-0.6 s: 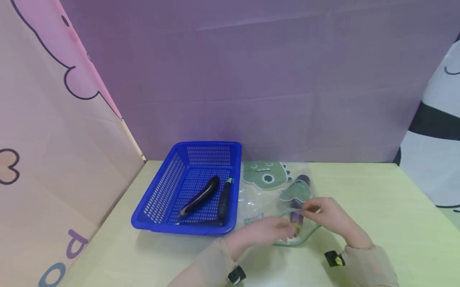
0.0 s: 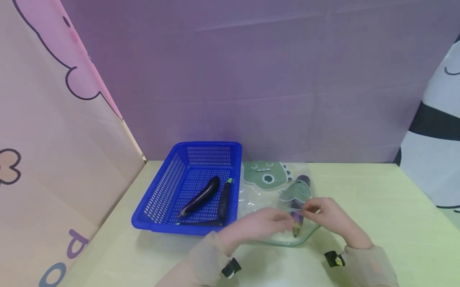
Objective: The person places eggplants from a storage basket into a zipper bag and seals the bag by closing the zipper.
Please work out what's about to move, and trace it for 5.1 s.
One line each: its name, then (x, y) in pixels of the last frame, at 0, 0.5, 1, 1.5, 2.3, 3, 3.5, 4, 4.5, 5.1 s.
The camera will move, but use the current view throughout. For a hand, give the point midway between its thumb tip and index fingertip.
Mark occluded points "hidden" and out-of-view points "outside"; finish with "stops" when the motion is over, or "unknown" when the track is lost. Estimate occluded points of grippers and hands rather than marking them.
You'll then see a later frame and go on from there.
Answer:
left hand: (296, 222) (289, 209) (280, 197) (265, 180) (233, 160) (219, 162) (217, 165) (215, 172) (215, 180) (213, 184)

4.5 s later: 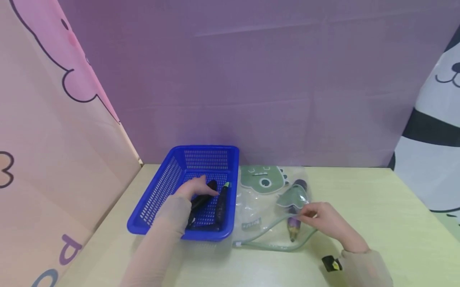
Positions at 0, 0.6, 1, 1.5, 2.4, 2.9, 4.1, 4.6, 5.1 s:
glossy dark purple eggplant: (200, 201) (200, 201) (200, 201) (200, 201) (201, 201) (201, 201) (203, 197) (207, 192) (210, 189)
left hand: (212, 183) (211, 187) (210, 191) (209, 197) (208, 199) (206, 199) (209, 195) (212, 188) (216, 184)

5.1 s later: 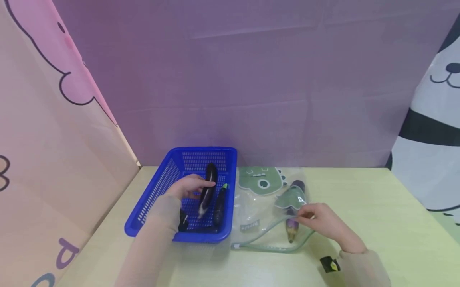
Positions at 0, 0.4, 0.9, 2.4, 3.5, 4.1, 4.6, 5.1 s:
glossy dark purple eggplant: (208, 191) (209, 188) (210, 184) (223, 176) (239, 177) (252, 187) (262, 195) (274, 212)
left hand: (214, 185) (215, 183) (216, 179) (228, 170) (245, 174) (259, 184) (268, 193) (282, 209)

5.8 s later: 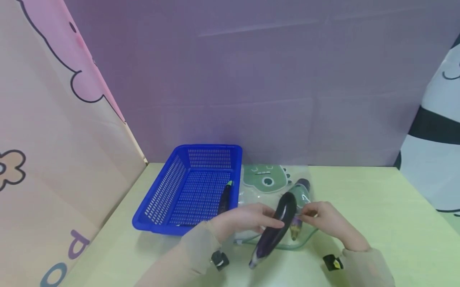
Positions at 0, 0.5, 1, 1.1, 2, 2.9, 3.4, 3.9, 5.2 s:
glossy dark purple eggplant: (276, 228) (272, 237) (271, 243) (272, 244) (271, 248) (276, 249) (279, 248) (280, 241) (281, 224)
left hand: (284, 226) (280, 233) (280, 239) (280, 241) (279, 244) (284, 238) (286, 239) (283, 233) (280, 218)

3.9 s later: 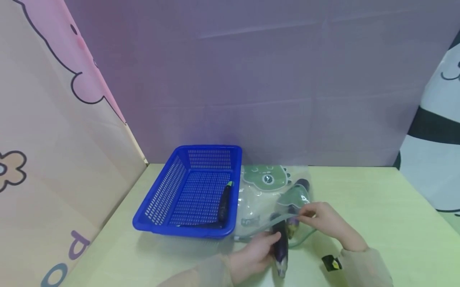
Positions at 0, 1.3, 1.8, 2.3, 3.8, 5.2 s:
glossy dark purple eggplant: (280, 242) (281, 224) hidden hidden (284, 210) (285, 208)
left hand: (283, 233) (279, 218) unknown

